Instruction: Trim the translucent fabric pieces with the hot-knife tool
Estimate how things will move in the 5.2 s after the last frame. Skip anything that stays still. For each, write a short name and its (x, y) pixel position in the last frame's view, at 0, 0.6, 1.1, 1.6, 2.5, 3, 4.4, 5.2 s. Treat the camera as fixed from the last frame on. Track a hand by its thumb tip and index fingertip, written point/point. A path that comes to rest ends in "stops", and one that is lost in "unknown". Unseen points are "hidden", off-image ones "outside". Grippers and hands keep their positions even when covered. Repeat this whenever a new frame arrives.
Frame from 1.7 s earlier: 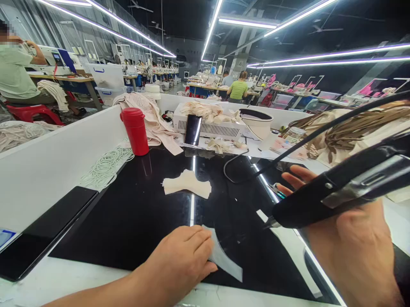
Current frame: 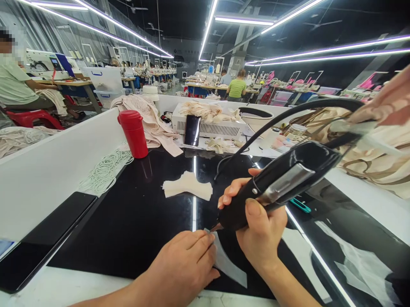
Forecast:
black hot-knife tool: (279, 183) (267, 179) (286, 187) (281, 186) (387, 242) (406, 259) (318, 244) (319, 261)
left hand: (222, 269)/(216, 249) (223, 270)/(216, 249) (224, 274)/(221, 249) (226, 280)/(221, 250) (223, 277)/(219, 249) (222, 276)/(220, 250) (176, 269)/(185, 254) (171, 269)/(180, 254)
right hand: (244, 196)/(251, 173) (238, 191)/(245, 174) (255, 198)/(263, 176) (255, 195)/(261, 178) (332, 255)/(321, 214) (341, 274)/(324, 225) (288, 242)/(301, 208) (314, 265)/(315, 221)

